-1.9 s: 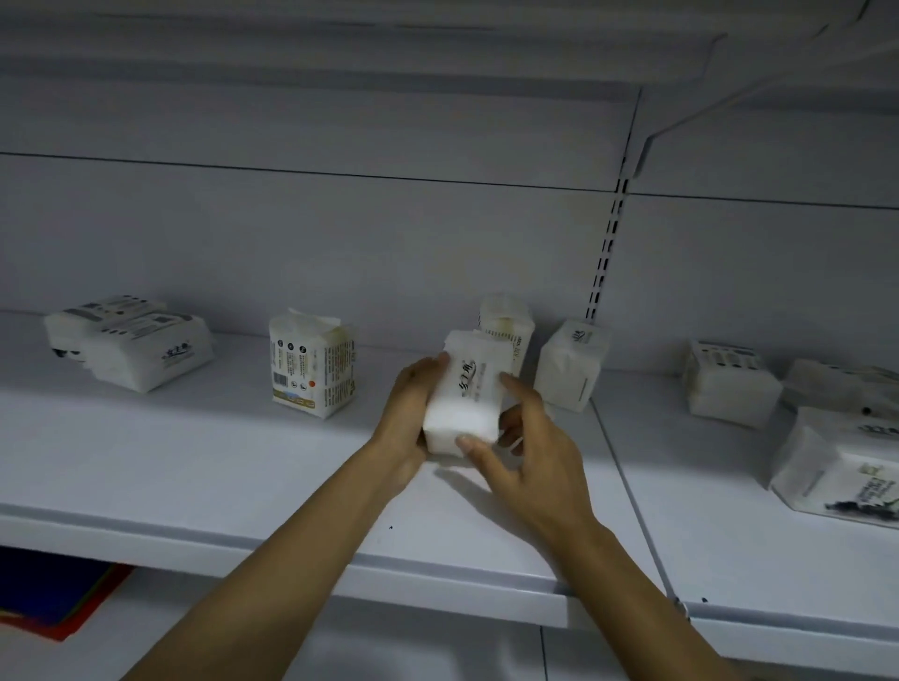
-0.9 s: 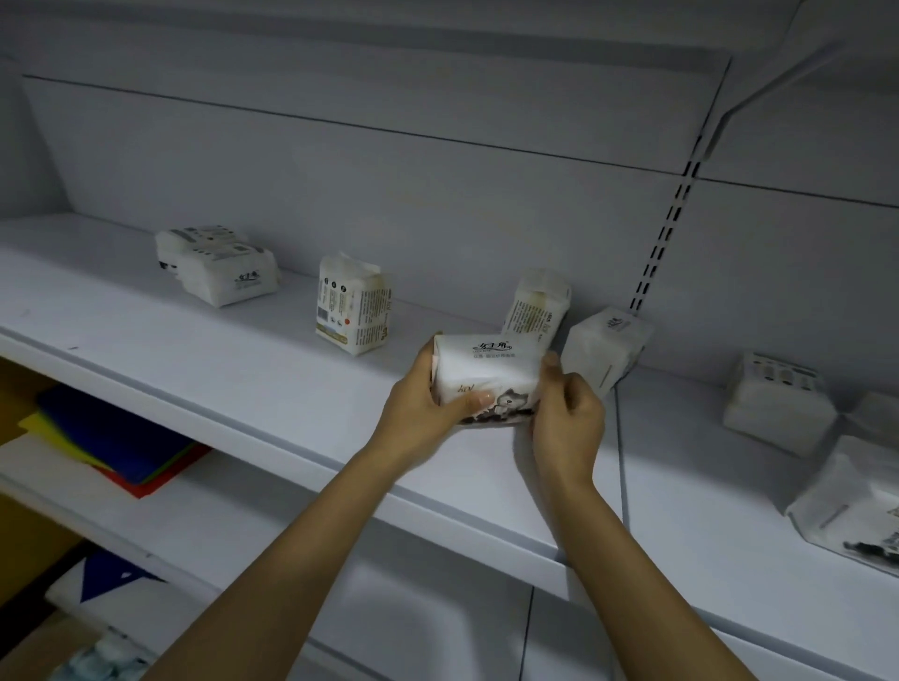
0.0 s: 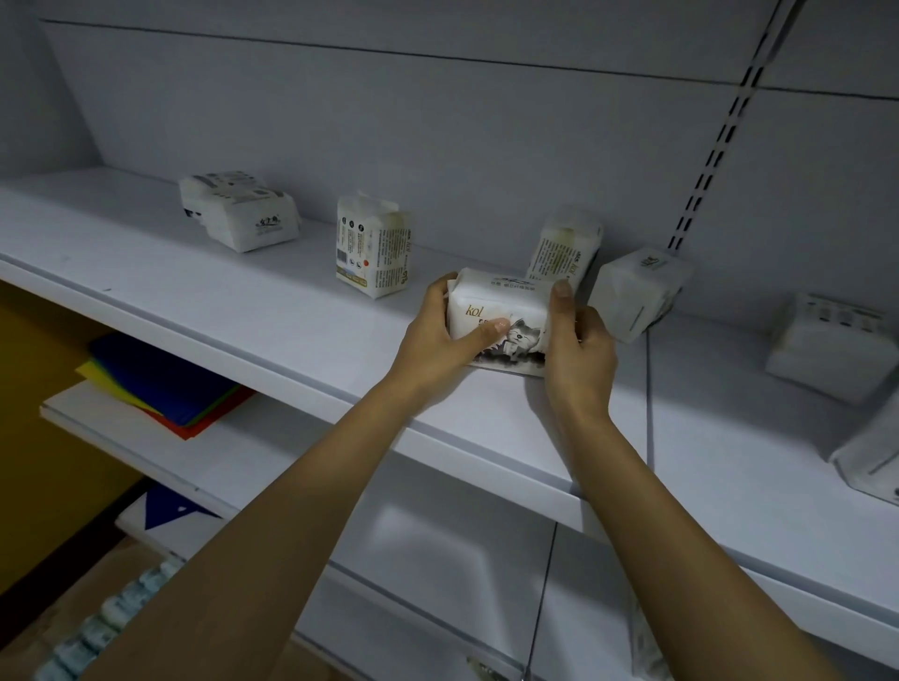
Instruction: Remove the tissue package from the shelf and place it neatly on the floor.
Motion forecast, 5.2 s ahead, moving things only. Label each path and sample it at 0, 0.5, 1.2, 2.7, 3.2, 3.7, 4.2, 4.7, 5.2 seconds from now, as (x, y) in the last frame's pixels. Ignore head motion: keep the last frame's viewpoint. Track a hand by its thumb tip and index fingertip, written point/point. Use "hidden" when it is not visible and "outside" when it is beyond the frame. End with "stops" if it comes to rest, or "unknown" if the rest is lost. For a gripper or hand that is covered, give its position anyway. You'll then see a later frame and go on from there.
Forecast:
white tissue pack: (503, 320) (495, 316) outside (262, 638) stops
left hand: (502, 326)/(463, 278) (510, 361)/(466, 283) outside (251, 657)/(254, 656) (189, 652)/(184, 610) (19, 587)/(23, 529) (47, 519)/(74, 452) (249, 592)/(283, 496) (347, 583)/(379, 476)
right hand: (565, 286)/(546, 311) (509, 310)/(533, 302) outside/(35, 508) (279, 656)/(287, 656) (203, 650)/(223, 607) (53, 589)/(76, 539) (83, 533)/(102, 466) (287, 651)/(326, 537) (389, 613)/(425, 535)

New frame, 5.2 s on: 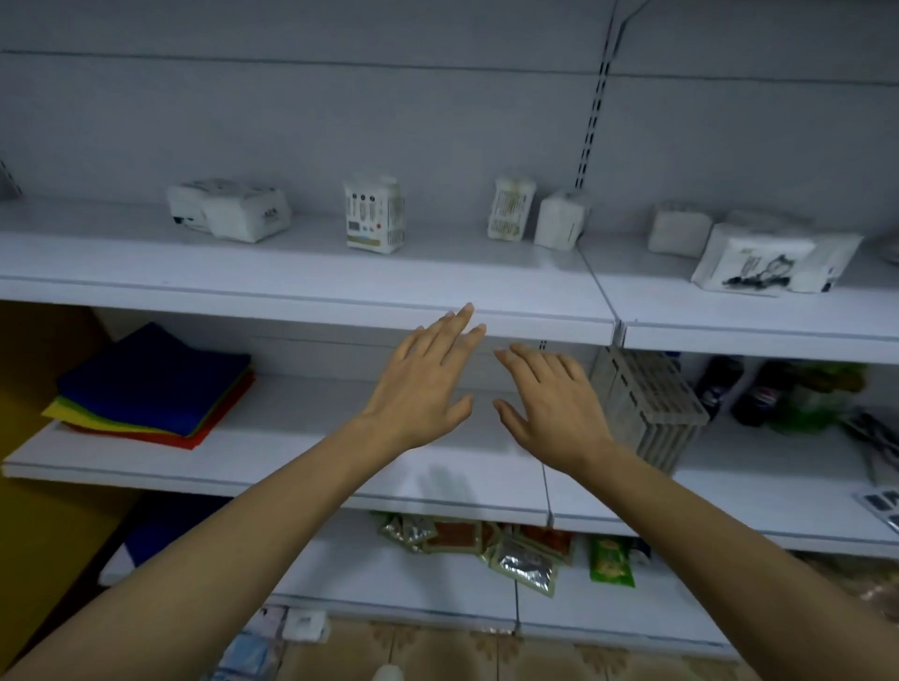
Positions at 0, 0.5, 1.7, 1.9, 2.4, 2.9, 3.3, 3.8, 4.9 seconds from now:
white tissue pack: (374, 213) (374, 213) (389, 210) (426, 221) (390, 335) (218, 487) (99, 530) (173, 601) (288, 655)
left hand: (471, 394)/(477, 323) (397, 239)/(373, 183) (399, 232)/(378, 189) (410, 214)/(380, 175) (380, 298)/(356, 283) (176, 473)/(152, 497) (57, 519)/(40, 533) (149, 591)/(150, 599) (280, 667)/(270, 671)
right hand: (499, 405)/(505, 357) (428, 245)/(435, 215) (396, 195)/(397, 210) (420, 197)/(414, 218) (397, 291)/(377, 319) (248, 507)/(255, 457) (83, 574)/(116, 518) (175, 593)/(196, 607) (300, 665)/(312, 665)

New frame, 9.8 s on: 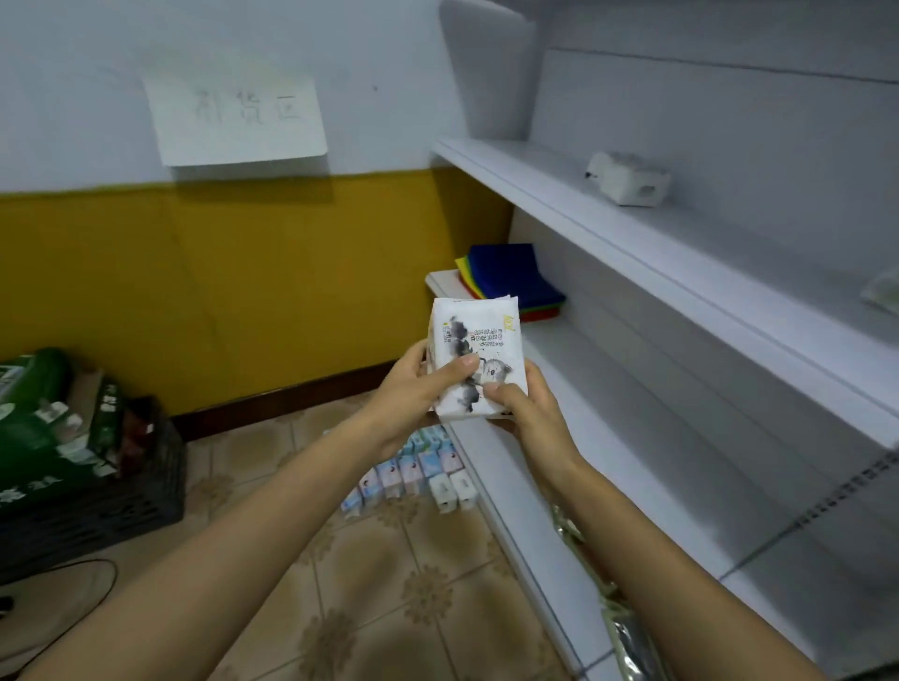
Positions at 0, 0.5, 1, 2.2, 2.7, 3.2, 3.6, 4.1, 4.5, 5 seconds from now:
white tissue pack with cat print: (478, 357) (404, 358) (402, 350) hidden (422, 502) stops
left hand: (483, 356)/(462, 344) (421, 380)/(386, 335) (411, 345)/(401, 321) unknown
right hand: (481, 387)/(489, 356) (387, 350)/(394, 339) (399, 333)/(412, 338) unknown

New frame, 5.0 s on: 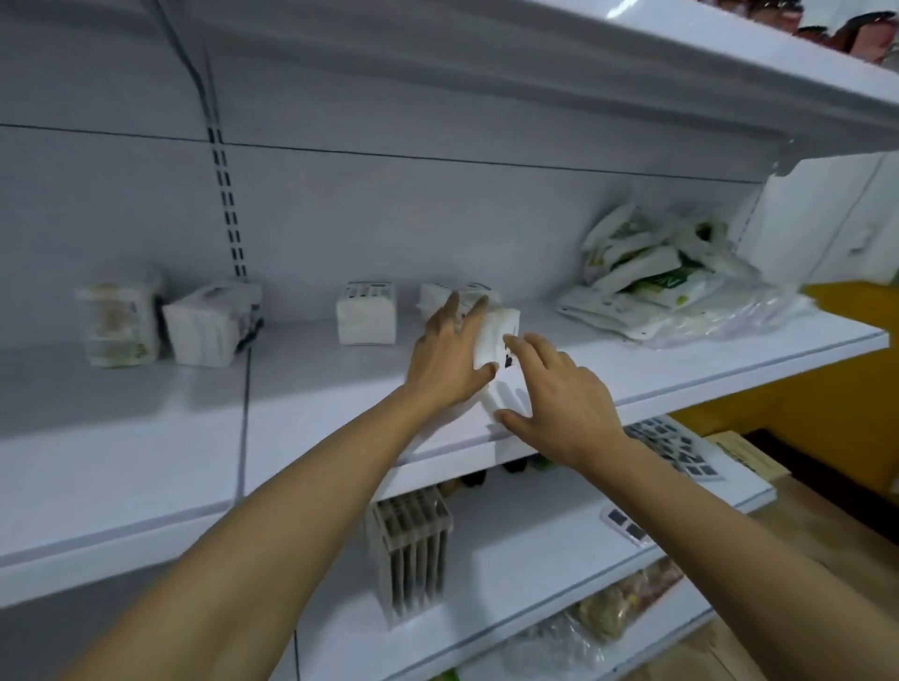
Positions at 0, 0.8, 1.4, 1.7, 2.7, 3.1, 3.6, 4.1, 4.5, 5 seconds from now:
white tissue pack with cat print: (493, 337) (469, 327) (453, 330) (454, 329) hidden hidden hidden hidden outside outside
left hand: (495, 363)/(479, 298) (485, 325)/(445, 315) (441, 329)/(426, 328) (445, 315)/(423, 329) unknown
right hand: (494, 404)/(510, 331) (482, 315)/(481, 308) (483, 324)/(472, 308) (475, 329)/(470, 308) unknown

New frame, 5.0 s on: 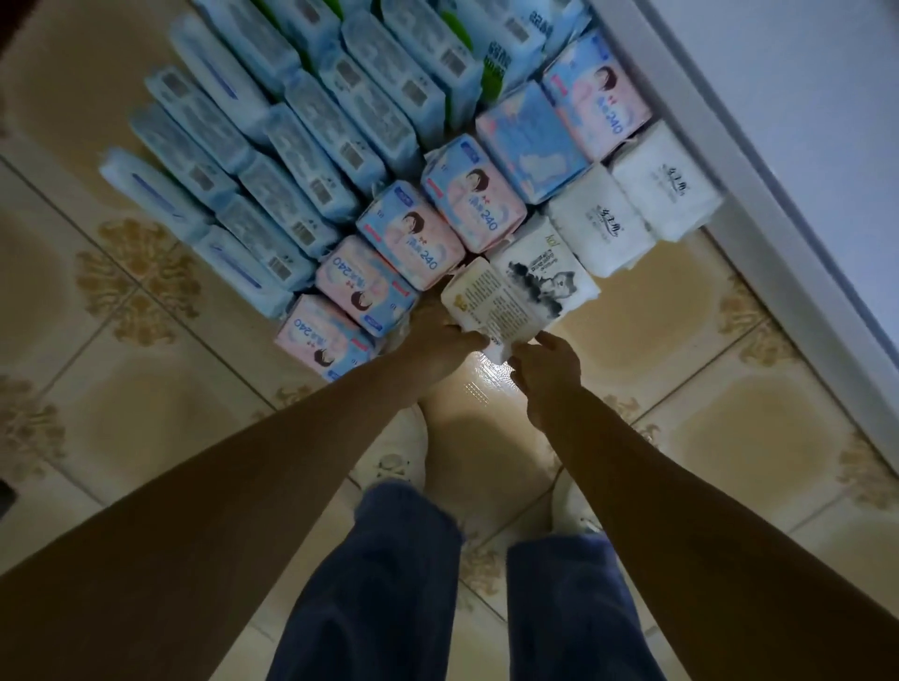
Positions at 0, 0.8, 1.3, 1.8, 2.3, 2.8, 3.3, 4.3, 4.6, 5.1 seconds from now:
white tissue pack with cat print: (492, 307) (497, 360) (497, 360) hidden hidden hidden hidden hidden hidden hidden

